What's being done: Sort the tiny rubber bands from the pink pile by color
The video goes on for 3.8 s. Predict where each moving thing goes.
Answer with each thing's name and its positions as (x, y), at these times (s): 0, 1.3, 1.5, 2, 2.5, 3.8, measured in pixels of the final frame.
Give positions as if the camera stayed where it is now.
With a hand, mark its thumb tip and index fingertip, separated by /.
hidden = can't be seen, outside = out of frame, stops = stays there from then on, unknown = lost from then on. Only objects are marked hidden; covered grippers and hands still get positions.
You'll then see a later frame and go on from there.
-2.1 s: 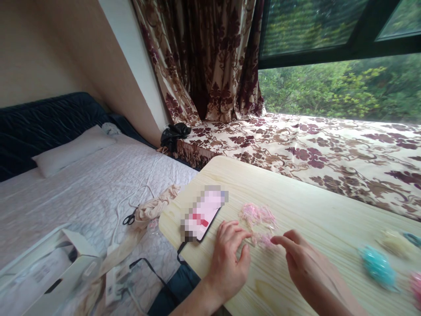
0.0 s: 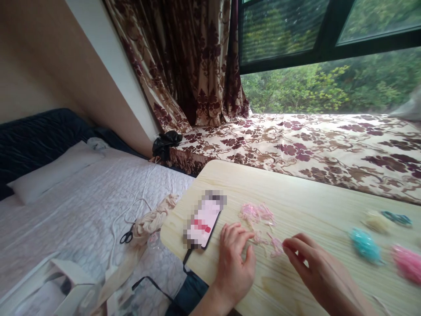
small bunch of lilac rubber bands: (282, 246) (294, 254) (299, 249) (305, 244) (313, 249) hidden
right hand: (283, 245)/(282, 254) (297, 252)/(298, 264) (299, 247)/(301, 258) (306, 241)/(304, 247) (317, 251)/(311, 253) outside

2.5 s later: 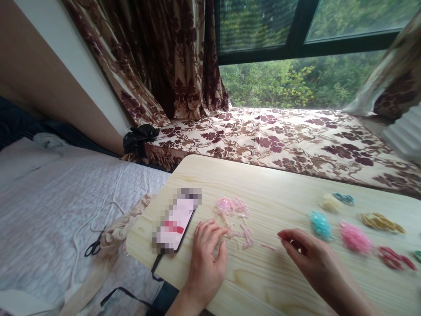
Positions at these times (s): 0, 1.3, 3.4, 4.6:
right hand: (282, 237)/(278, 240) outside/(368, 300) outside/(353, 288) (284, 256)/(280, 254)

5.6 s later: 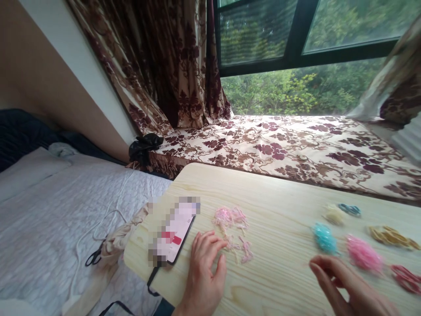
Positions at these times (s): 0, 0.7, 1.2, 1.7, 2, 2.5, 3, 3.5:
few lilac rubber bands: (246, 249) (246, 249) (246, 249) (246, 259) (247, 259) (244, 258) (252, 255) (254, 254)

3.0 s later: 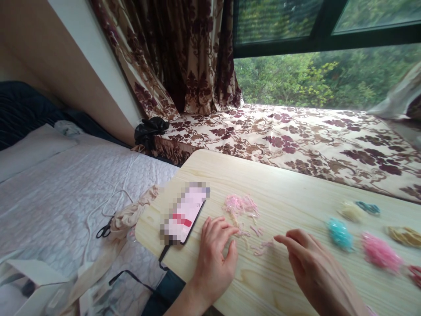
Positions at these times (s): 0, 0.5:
right hand: (287, 245)/(272, 240) (275, 238)/(273, 245)

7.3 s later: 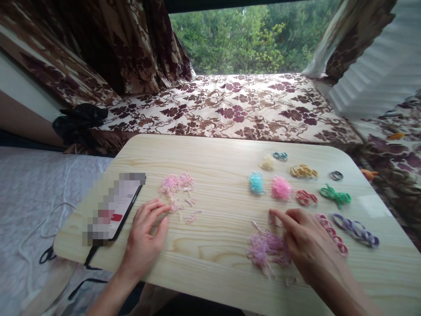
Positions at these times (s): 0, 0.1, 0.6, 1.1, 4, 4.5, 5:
left hand: (166, 216)/(172, 210) (166, 216)/(171, 209) (166, 216)/(171, 209) (166, 216)/(171, 209) (165, 216)/(173, 208) (163, 219)/(169, 206) (162, 219)/(166, 202)
right hand: (288, 226)/(271, 212) (285, 232)/(271, 219) (276, 267)/(260, 248) (296, 263)/(286, 249) unknown

